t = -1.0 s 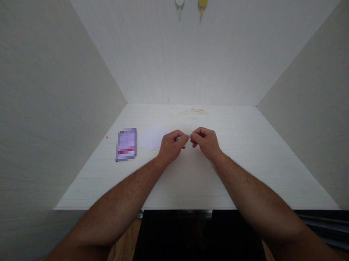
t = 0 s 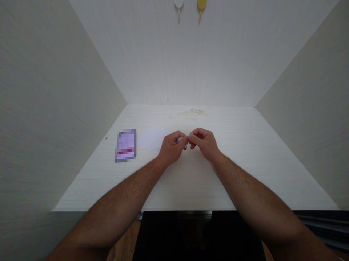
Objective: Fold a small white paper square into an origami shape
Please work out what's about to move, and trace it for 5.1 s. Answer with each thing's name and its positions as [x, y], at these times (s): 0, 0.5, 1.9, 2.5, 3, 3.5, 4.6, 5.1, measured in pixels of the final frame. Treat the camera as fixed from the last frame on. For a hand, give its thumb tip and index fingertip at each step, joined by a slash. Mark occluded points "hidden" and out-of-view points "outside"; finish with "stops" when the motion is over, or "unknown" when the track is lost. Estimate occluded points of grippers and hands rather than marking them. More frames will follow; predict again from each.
right hand: [188, 137]/[192, 139] [190, 137]/[192, 140] [192, 134]/[195, 137] [194, 132]/[196, 136] [196, 131]/[198, 134] [191, 134]/[195, 137] stops

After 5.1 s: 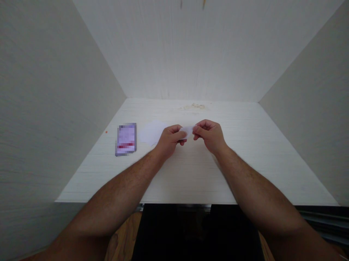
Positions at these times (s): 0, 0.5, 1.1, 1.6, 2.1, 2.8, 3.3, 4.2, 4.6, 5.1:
small folded white paper: [188, 130] [189, 131] [186, 126] [187, 132] [186, 135] [183, 139] [181, 140] [185, 135] [189, 130] [188, 132]
left hand: [188, 134]/[184, 136] [188, 133]/[185, 137] [186, 126]/[182, 128] [189, 129]/[184, 134] [189, 129]/[185, 131] [187, 129]/[179, 132] [179, 121]/[177, 126] [185, 127]/[183, 130] [187, 131]/[184, 134] [188, 130]/[185, 133]
right hand: [192, 128]/[195, 130] [192, 127]/[196, 131] [191, 129]/[194, 132] [189, 131]/[192, 135] [188, 133]/[190, 138] [186, 136]/[189, 141] [185, 139]/[187, 143] [183, 135]/[188, 139] [185, 132]/[190, 136] [186, 135]/[191, 138]

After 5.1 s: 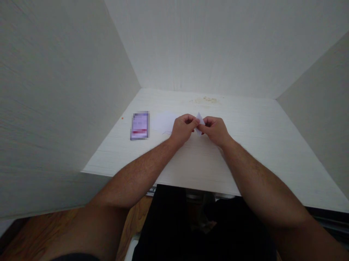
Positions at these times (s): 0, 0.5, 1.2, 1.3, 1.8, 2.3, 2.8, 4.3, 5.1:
right hand: [197, 126]/[201, 130] [199, 128]/[202, 129] [198, 127]/[202, 130] [198, 127]/[202, 129] [193, 130]/[196, 129] [192, 131]/[199, 131] [201, 123]/[203, 125] [203, 118]/[204, 124] [207, 116]/[208, 121]

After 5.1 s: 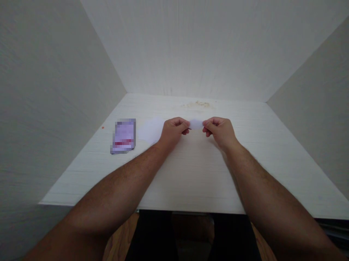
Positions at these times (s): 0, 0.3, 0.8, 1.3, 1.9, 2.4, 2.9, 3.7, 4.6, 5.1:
small folded white paper: [196, 125] [195, 125] [194, 125] [195, 125] [192, 126] [192, 127] [192, 129] [193, 132] stops
left hand: [191, 122]/[189, 127] [191, 123]/[189, 127] [194, 126]/[190, 131] [194, 126]/[190, 130] [194, 128]/[192, 126] [195, 128]/[192, 126] [197, 129]/[193, 132] [194, 131]/[193, 134] stops
right hand: [202, 121]/[204, 127] [199, 124]/[202, 128] [196, 128]/[199, 131] [202, 122]/[201, 128] [199, 127]/[198, 123] [197, 128]/[197, 126] [196, 128]/[197, 129] [195, 130]/[196, 132] stops

